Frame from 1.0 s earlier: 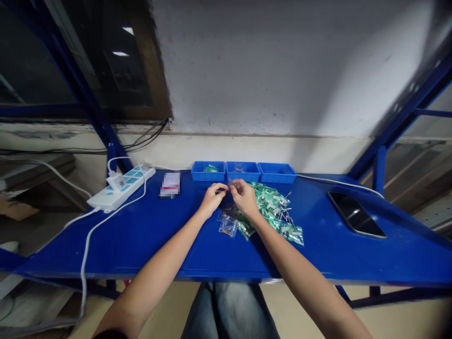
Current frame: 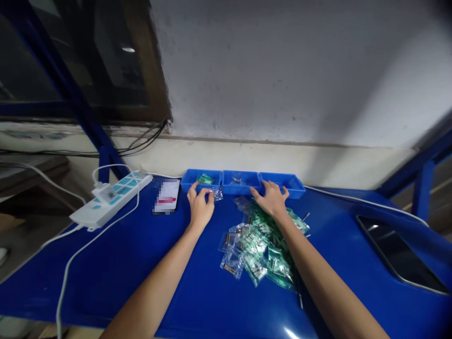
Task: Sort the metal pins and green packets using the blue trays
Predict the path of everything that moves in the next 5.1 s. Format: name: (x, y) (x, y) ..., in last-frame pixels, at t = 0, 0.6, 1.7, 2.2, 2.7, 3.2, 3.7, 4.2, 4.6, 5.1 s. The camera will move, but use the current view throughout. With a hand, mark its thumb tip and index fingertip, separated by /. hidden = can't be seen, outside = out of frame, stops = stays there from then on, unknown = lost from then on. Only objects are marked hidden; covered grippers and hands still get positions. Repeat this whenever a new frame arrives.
small clear bag of metal pins: (216, 193) (239, 211) (241, 207) (257, 159) hidden hidden hidden hidden hidden hidden
small clear bag of metal pins: (232, 265) (232, 265) (232, 265) (232, 265) (229, 239) (223, 230) (249, 220) (247, 221) (246, 220) (239, 217)
left hand: (213, 193)/(214, 194) (234, 211)/(242, 210) (237, 218)/(244, 218) (242, 240)/(242, 225) (231, 226)/(236, 224) (220, 202)/(224, 203) (239, 219)/(249, 213) (240, 213)/(242, 209) (244, 215)/(244, 216) (241, 217)/(238, 208)
right hand: (253, 188)/(261, 182) (244, 207)/(241, 209) (245, 210)/(238, 209) (268, 177)/(274, 164) (281, 198)/(280, 196) (248, 219)/(246, 206) (252, 210)/(245, 215) (252, 213)/(257, 208) (253, 214)/(251, 215) (247, 219)/(245, 218)

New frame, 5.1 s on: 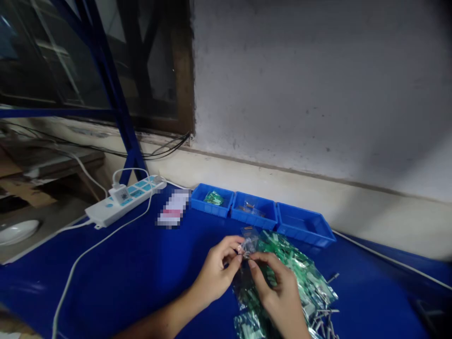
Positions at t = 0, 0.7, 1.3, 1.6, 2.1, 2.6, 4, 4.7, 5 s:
small clear bag of metal pins: (244, 256) (244, 270) (246, 255) (248, 273) (248, 276) (243, 267) (221, 250) (242, 260) (241, 263)
left hand: (246, 256)/(245, 242) (239, 259)/(246, 270) (242, 253)/(241, 254) (241, 264)/(247, 268) (241, 264)/(248, 270) (240, 250)/(245, 258) (223, 256)/(224, 247) (240, 245)/(239, 243) (236, 240)/(239, 248)
right hand: (253, 262)/(251, 259) (253, 258)/(257, 244) (258, 267)/(252, 265) (255, 262)/(250, 265) (258, 262)/(253, 253) (257, 272)/(243, 264) (264, 242)/(266, 235) (251, 252)/(250, 256) (253, 257)/(248, 255)

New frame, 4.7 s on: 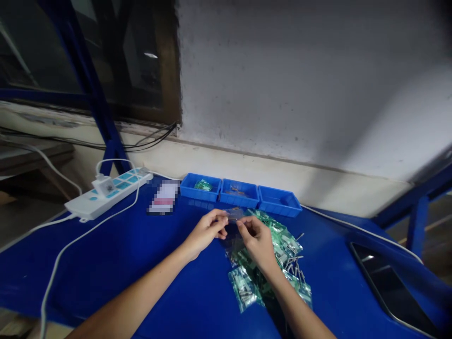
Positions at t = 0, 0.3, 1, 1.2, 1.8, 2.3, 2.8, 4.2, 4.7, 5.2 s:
small clear bag of metal pins: (232, 226) (231, 229) (238, 229) (232, 230) (238, 227) (231, 227) (236, 224) (236, 222) (231, 222) (236, 218)
left hand: (230, 218)/(228, 218) (226, 214)/(228, 222) (232, 229)/(238, 228) (229, 218)/(233, 226) (234, 231)/(238, 230) (228, 217)/(230, 226) (229, 223)/(232, 226) (233, 228)/(236, 226) (231, 220)/(229, 221) (232, 221)/(234, 223)
right hand: (239, 222)/(238, 226) (241, 226)/(237, 226) (241, 220)/(241, 219) (240, 224)/(237, 223) (241, 219)/(236, 225) (242, 230)/(228, 219) (244, 216)/(236, 226) (240, 220)/(236, 222) (240, 227)/(233, 225) (243, 222)/(237, 221)

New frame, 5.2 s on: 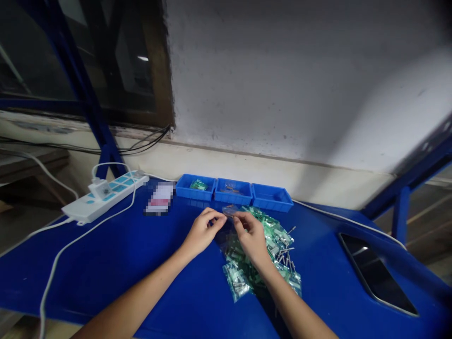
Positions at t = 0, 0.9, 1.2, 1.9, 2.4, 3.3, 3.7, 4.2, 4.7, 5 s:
small clear bag of metal pins: (229, 215) (224, 222) (218, 204) hidden hidden hidden hidden hidden hidden hidden
small clear bag of metal pins: hidden hidden hidden (234, 211) (233, 213) (232, 217) (229, 215) (228, 215) (225, 217) (222, 215)
left hand: (225, 218)/(227, 220) (222, 213)/(226, 221) (214, 202)/(215, 201) (219, 215)/(222, 219) (241, 226)/(242, 221) (228, 214)/(230, 218) (222, 208)/(225, 209) (221, 208)/(223, 209) (220, 209)/(222, 209) (217, 208)/(217, 206)
right hand: (235, 218)/(230, 218) (234, 225)/(223, 218) (243, 223)/(231, 215) (272, 207)/(267, 203) (281, 211)/(278, 212) (252, 220)/(254, 216) (252, 220)/(254, 212) (252, 220)/(252, 213) (251, 221)/(251, 211) (243, 220)/(244, 207)

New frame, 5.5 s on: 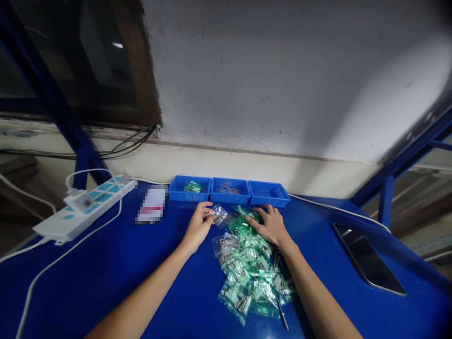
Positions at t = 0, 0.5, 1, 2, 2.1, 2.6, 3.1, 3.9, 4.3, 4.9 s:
small clear bag of metal pins: (220, 216) (219, 217) (220, 217) (217, 218) (217, 218) (220, 218) (221, 219) (219, 218) (229, 221) (225, 223)
left hand: (215, 215)/(213, 205) (215, 216)/(214, 206) (215, 215)/(216, 208) (214, 213)/(214, 208) (214, 213)/(215, 209) (215, 215)/(216, 210) (217, 216)/(218, 211) (214, 220)/(213, 206) (225, 224)/(224, 211) (221, 223)/(222, 221)
right hand: (247, 218)/(250, 209) (249, 214)/(252, 210) (244, 218)/(246, 215) (229, 231)/(229, 215) (235, 229)/(234, 213) (250, 218)/(247, 215) (256, 210)/(249, 207) (238, 217)/(236, 210) (236, 218)/(237, 221) (234, 225)/(231, 227)

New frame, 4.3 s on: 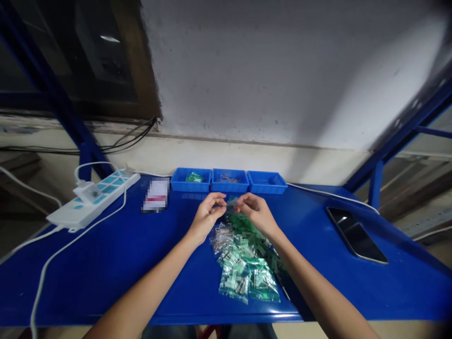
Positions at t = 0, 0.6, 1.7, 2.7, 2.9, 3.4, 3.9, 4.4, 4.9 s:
small clear bag of metal pins: (230, 205) (227, 207) (235, 181) hidden hidden hidden hidden hidden hidden
small clear bag of metal pins: hidden hidden (223, 207) (232, 209) stops
left hand: (226, 208)/(225, 197) (222, 207)/(223, 206) (227, 177)/(231, 171) (222, 209)/(234, 211) (221, 203)/(227, 192) (230, 206)/(230, 211) (229, 210)/(229, 212) (233, 208)/(233, 208) (230, 209)/(233, 207)
right hand: (236, 202)/(237, 205) (234, 207)/(232, 210) (248, 199)/(246, 196) (234, 207)/(230, 209) (238, 206)/(237, 207) (242, 203)/(239, 204) (235, 208)/(233, 209) stops

